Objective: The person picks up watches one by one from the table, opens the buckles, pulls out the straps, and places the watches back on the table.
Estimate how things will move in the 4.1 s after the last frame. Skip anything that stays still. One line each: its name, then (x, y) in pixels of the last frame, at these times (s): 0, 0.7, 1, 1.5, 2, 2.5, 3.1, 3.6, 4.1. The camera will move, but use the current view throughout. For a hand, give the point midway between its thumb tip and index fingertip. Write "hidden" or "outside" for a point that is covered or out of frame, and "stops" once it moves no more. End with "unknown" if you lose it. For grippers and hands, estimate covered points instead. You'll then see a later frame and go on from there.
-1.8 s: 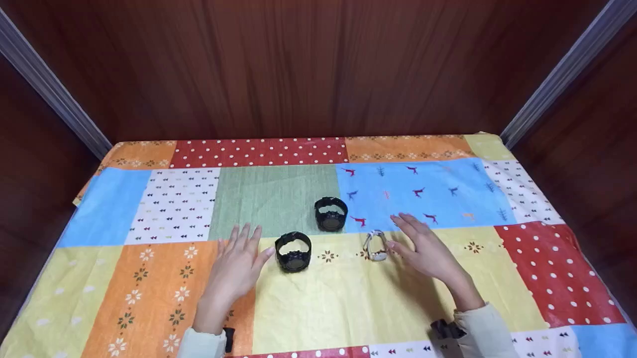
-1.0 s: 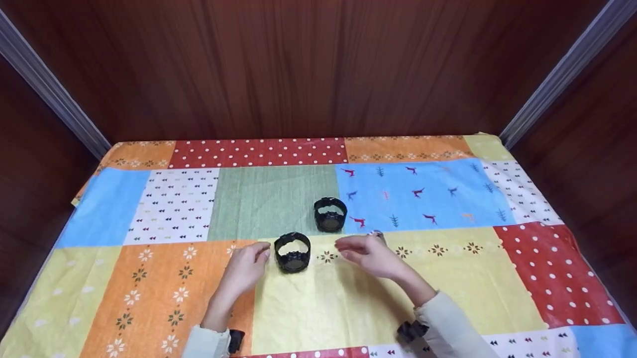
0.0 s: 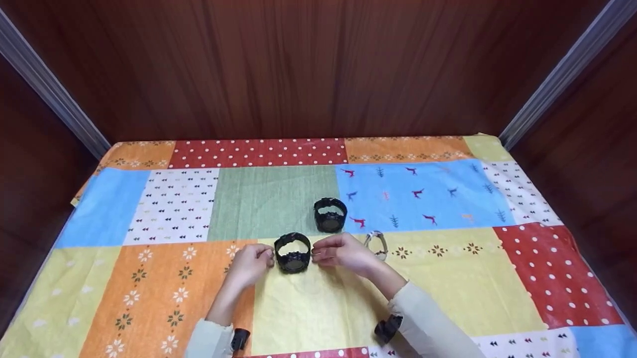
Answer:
black digital watch: (293, 255) (293, 254) (293, 255) (298, 255) (309, 250) (322, 239) (327, 235) (330, 232) (332, 231)
left hand: (278, 250) (279, 248) (280, 248) (285, 249) (295, 244) (307, 233) (311, 228) (314, 226) (317, 225)
right hand: (321, 248) (320, 249) (319, 250) (325, 249) (340, 244) (355, 231) (360, 225) stops

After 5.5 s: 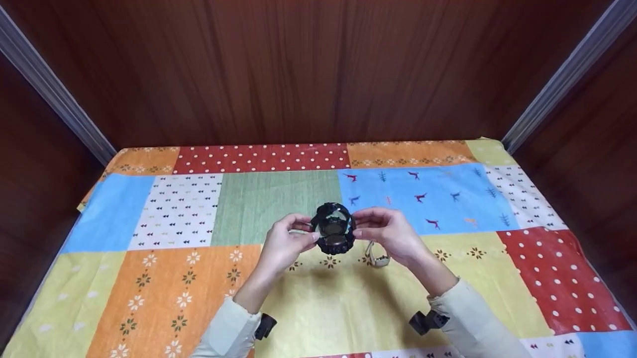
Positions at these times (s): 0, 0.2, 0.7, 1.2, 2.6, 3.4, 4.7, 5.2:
left hand: (321, 224) (324, 227) (327, 230) (329, 233) (340, 230) (343, 230) (333, 231) (331, 232)
right hand: (358, 223) (357, 225) (359, 230) (352, 226) (350, 230) (348, 232) (354, 229) (355, 228)

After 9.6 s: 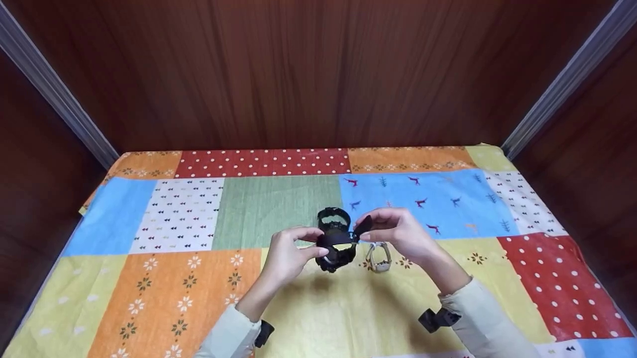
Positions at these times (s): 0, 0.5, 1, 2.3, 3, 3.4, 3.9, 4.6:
left hand: (331, 239) (330, 237) (330, 238) (343, 231) stops

